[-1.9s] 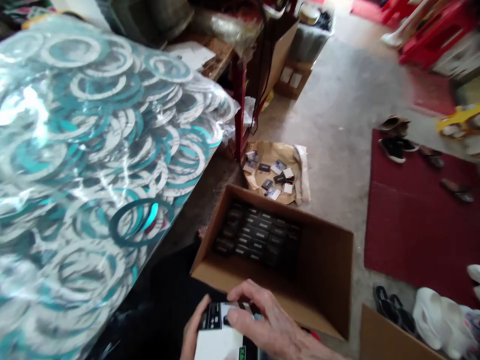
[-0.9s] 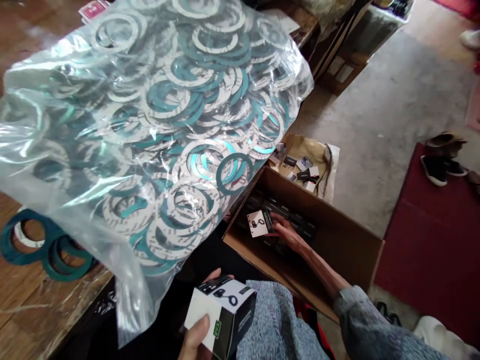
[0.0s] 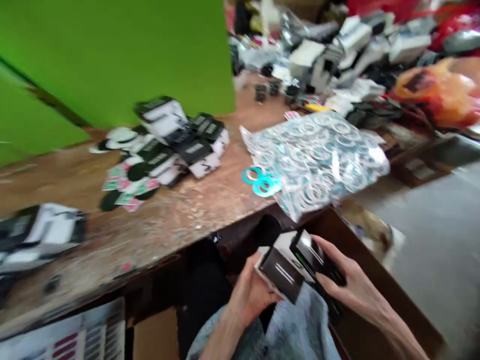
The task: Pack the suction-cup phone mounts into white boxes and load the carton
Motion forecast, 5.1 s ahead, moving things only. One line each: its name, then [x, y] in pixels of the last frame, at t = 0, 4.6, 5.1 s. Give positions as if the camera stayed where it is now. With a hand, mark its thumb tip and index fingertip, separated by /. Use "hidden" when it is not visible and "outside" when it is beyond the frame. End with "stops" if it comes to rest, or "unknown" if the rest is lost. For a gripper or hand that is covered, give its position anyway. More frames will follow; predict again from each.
right hand: [317, 271]/[309, 237] [331, 265]/[342, 263] [332, 263]/[338, 262]

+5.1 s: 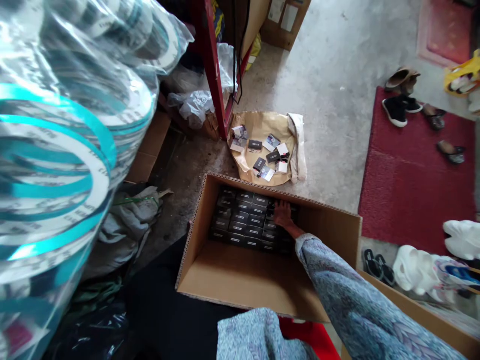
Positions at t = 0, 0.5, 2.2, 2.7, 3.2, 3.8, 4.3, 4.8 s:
black and white box with pink label: hidden hidden [232, 231] [236, 237] [239, 244] [259, 247] [269, 152] hidden
black and white phone mount box: hidden hidden [274, 218] [262, 224] [248, 225] [272, 236] [274, 141] hidden
right hand: [273, 211]/[276, 202] [268, 206]/[276, 199] [277, 218]/[275, 207] [266, 231]/[269, 211] [241, 258]/[258, 215] [271, 271]/[284, 212] [279, 139]/[283, 133] unknown

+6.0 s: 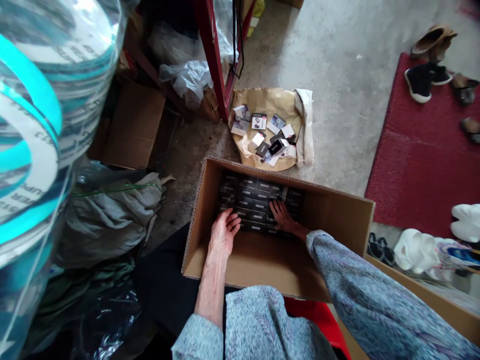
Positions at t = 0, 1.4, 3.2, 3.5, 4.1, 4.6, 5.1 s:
pair of black and white boxes: hidden [273, 228] [280, 122] stops
left hand: [227, 212]/[232, 210] [243, 209]/[258, 206] [228, 205]/[234, 199] [228, 209]/[232, 207] stops
right hand: [276, 226]/[270, 203] [286, 252]/[299, 206] [289, 101]/[294, 99] [291, 214]/[291, 213] [286, 197]/[292, 194] [288, 194]/[297, 193] [287, 192]/[293, 191]

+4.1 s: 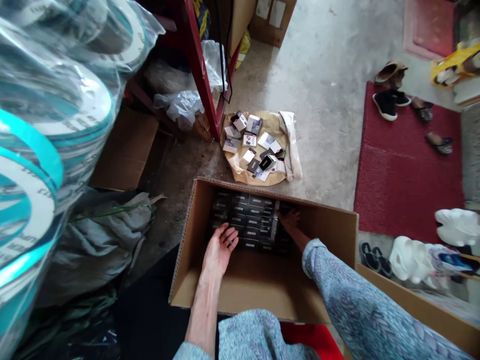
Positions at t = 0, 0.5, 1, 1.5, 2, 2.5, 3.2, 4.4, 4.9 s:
pair of black and white boxes: hidden [284, 219] [284, 220] [279, 225] [280, 155] hidden hidden hidden hidden
right hand: [280, 213]/[287, 209] [283, 209]/[291, 208] [281, 207]/[287, 206] [290, 226]/[283, 225] [291, 153]/[289, 151] [286, 130]/[283, 136] [275, 224]/[293, 222] [270, 235]/[280, 222] [276, 236]/[284, 223]

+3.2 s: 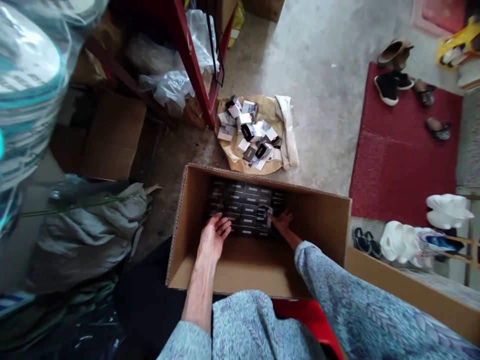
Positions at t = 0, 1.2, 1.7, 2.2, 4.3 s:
right hand: [269, 211]/[286, 208] [264, 221]/[274, 209] [270, 222]/[278, 209] [265, 219]/[281, 209] unknown

